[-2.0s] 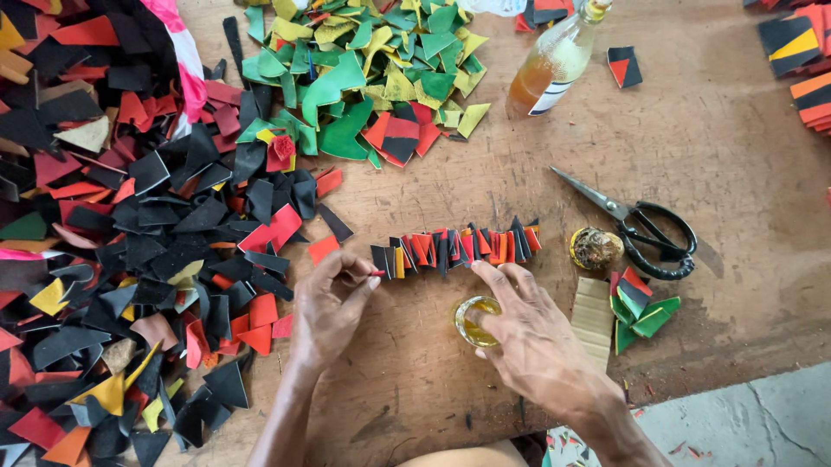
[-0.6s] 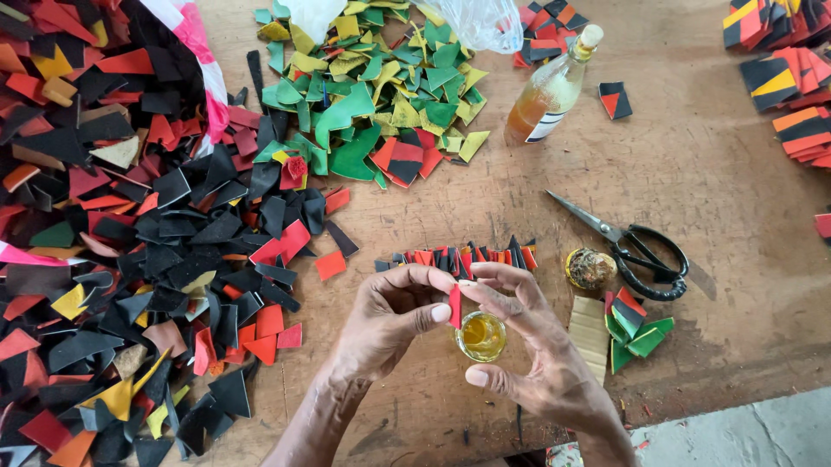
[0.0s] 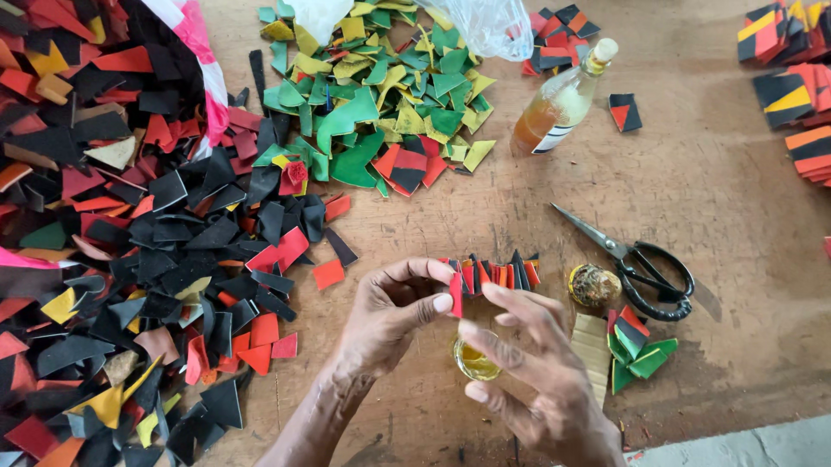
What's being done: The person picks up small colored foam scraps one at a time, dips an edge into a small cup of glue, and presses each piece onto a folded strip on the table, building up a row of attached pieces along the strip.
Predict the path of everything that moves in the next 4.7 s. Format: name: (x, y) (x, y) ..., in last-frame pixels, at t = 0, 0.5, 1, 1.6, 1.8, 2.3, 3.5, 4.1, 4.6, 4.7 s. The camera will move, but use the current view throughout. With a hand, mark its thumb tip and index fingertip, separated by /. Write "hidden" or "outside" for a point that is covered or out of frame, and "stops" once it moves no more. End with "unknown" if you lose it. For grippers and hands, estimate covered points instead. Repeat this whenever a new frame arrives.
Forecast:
crimson red foam scrap: (456, 294) (477, 280) (504, 249) (529, 220) stops
black foam scrap: (385, 285) (385, 285) (385, 285) (385, 285) (385, 285) (385, 285) (385, 285) (435, 306) (440, 299) (450, 301)
left hand: (443, 302)/(447, 279) (466, 285)/(468, 264) (519, 225)/(535, 218) (483, 222)/(502, 217) (403, 247)/(411, 231) (385, 322)/(382, 259) (381, 313)/(381, 263) (435, 337)/(440, 287) (430, 316)/(427, 278) (438, 306)/(435, 273)
right hand: (465, 386)/(462, 325) (481, 358)/(485, 302) (541, 358)/(548, 318) (619, 257)/(636, 212) (637, 264)/(652, 220) (530, 243)/(512, 170) (539, 241)/(544, 177) (498, 394)/(470, 348) (518, 430)/(524, 391) (548, 418)/(584, 371)

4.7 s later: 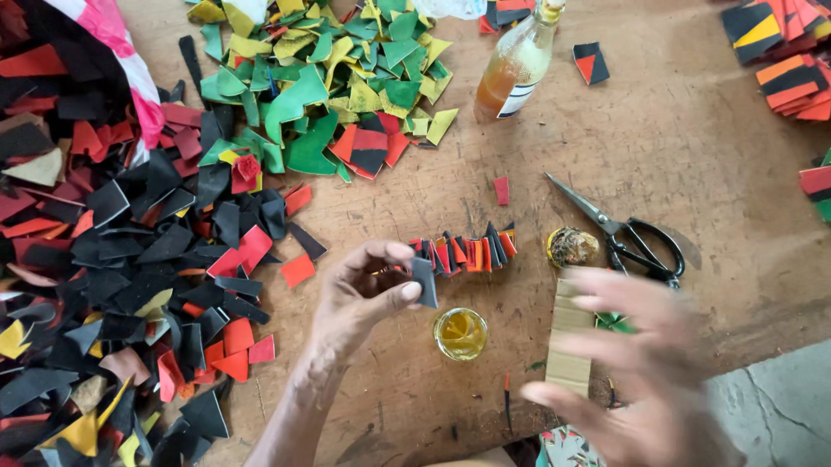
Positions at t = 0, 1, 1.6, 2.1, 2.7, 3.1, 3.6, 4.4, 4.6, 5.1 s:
black foam scrap: (423, 282) (452, 271) (464, 261) (477, 259) (497, 191) stops
dark brown foam scrap: (364, 273) (364, 273) (364, 273) (364, 273) (364, 273) (364, 273) (364, 273) (352, 286) (356, 293) (416, 292)
left hand: (413, 289)/(407, 254) (441, 276)/(439, 242) (452, 262)/(448, 228) (469, 262)/(464, 223) (484, 211)/(494, 197) (474, 210)/(494, 204) (362, 283)/(361, 252) (344, 294)/(341, 282) (347, 300)/(343, 281) (405, 293)/(405, 269)
right hand: (529, 391)/(562, 339) (468, 371)/(464, 311) (474, 331)/(481, 258) (481, 304)/(492, 238) (533, 324)/(530, 289) (541, 319)/(543, 283) (494, 338)/(499, 287) (482, 362)/(459, 332) (478, 389)/(474, 345) (455, 378)/(453, 293)

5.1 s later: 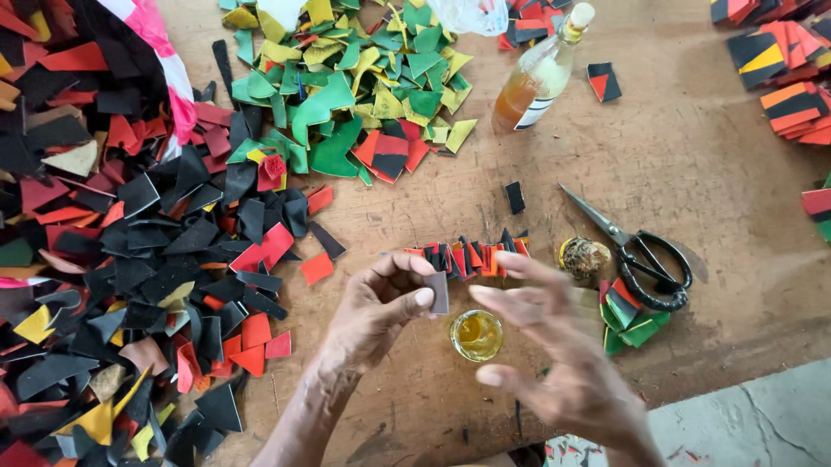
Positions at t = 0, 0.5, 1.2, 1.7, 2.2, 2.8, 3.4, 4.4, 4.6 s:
dark brown foam scrap: (436, 293) (450, 285) (459, 275) (490, 218) (502, 207) (515, 195) stops
yellow foam scrap: (390, 282) (390, 282) (390, 282) (390, 282) (390, 282) (390, 282) (384, 277) (456, 303) (468, 313)
small glass cup of glue: (476, 335) (476, 335) (476, 335) (476, 335) (476, 335) (494, 306) stops
left hand: (426, 294)/(425, 271) (440, 285)/(441, 263) (453, 278)/(451, 255) (474, 228)/(477, 217) (498, 216)/(513, 206) (430, 216)/(438, 202) (384, 288)/(372, 267) (445, 306)/(440, 283) (455, 313)/(457, 290)
right hand: (478, 376)/(478, 293) (471, 361)/(473, 288) (475, 357)/(477, 291) (531, 338)/(547, 281) (458, 387)/(500, 290) (493, 348)/(523, 269) (488, 347)/(481, 301) (484, 398)/(488, 305) (481, 397)/(483, 301)

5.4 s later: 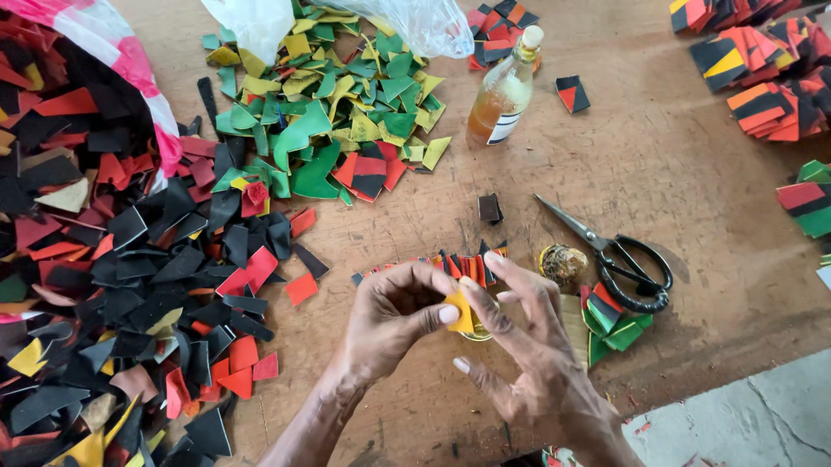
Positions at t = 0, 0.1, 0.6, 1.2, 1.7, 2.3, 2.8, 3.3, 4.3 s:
yellow foam scrap: (458, 311) (456, 293) (482, 205) (490, 205) (475, 206) stops
black foam scrap: (357, 279) (357, 279) (357, 279) (357, 279) (357, 279) (356, 296) (406, 293) (449, 310) (457, 296)
left hand: (452, 312)/(450, 289) (451, 298)/(448, 272) (469, 227)/(480, 217) (471, 231)/(484, 223) (367, 287)/(357, 258) (358, 304)/(348, 286) (399, 295)/(385, 275) (439, 314)/(439, 289) (450, 299)/(448, 275)
right hand: (464, 364)/(467, 290) (464, 371)/(471, 297) (524, 351)/(527, 307) (528, 351)/(533, 306) (488, 365)/(483, 312) (494, 364)/(491, 327) (519, 343)/(556, 295) (457, 395)/(463, 291) (455, 361)/(471, 284)

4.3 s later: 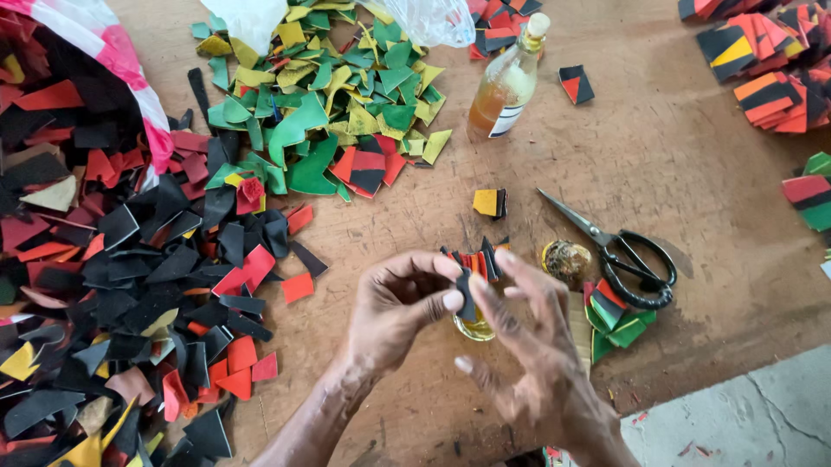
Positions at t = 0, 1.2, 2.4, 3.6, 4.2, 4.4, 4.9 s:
black foam scrap: (465, 296) (483, 198) stops
orange-red foam scrap: (374, 283) (374, 283) (379, 314) (473, 308) (465, 287) (480, 305) (456, 228)
left hand: (456, 298)/(453, 273) (439, 212)/(449, 203) (371, 327)/(368, 317) (457, 308)/(463, 285) (453, 292)/(453, 270) (466, 306)/(467, 282) (449, 234)/(447, 217)
right hand: (462, 361)/(480, 285) (517, 364)/(523, 311) (495, 364)/(501, 323) (490, 392)/(492, 301) (474, 369)/(484, 314) (465, 340)/(496, 269) (505, 376)/(522, 322)

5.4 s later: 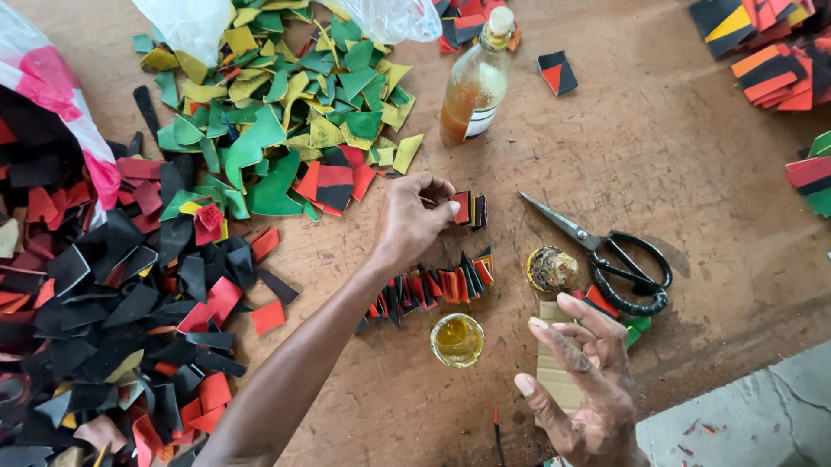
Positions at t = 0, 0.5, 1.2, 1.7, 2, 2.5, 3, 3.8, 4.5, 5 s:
black foam scrap: (336, 332) (336, 332) (333, 327) (343, 326) (331, 324) (399, 359) (411, 365) (422, 335) (458, 209) (446, 214)
left hand: (454, 206)/(450, 197) (373, 267)/(365, 253) (366, 321)/(343, 298) (351, 319)/(348, 308) (330, 309)/(330, 300) (399, 346)/(393, 322) (410, 351)/(409, 321) (418, 330)/(414, 301) (445, 223)/(455, 212) (388, 220)/(396, 207)
right hand: (521, 376)/(538, 323) (505, 392)/(513, 333) (455, 377)/(454, 330) (484, 398)/(480, 355) (524, 409)/(547, 360) (440, 453)/(451, 349) (444, 431)/(436, 388) (429, 414)/(439, 342) (497, 397)/(501, 346) (504, 384)/(507, 331)

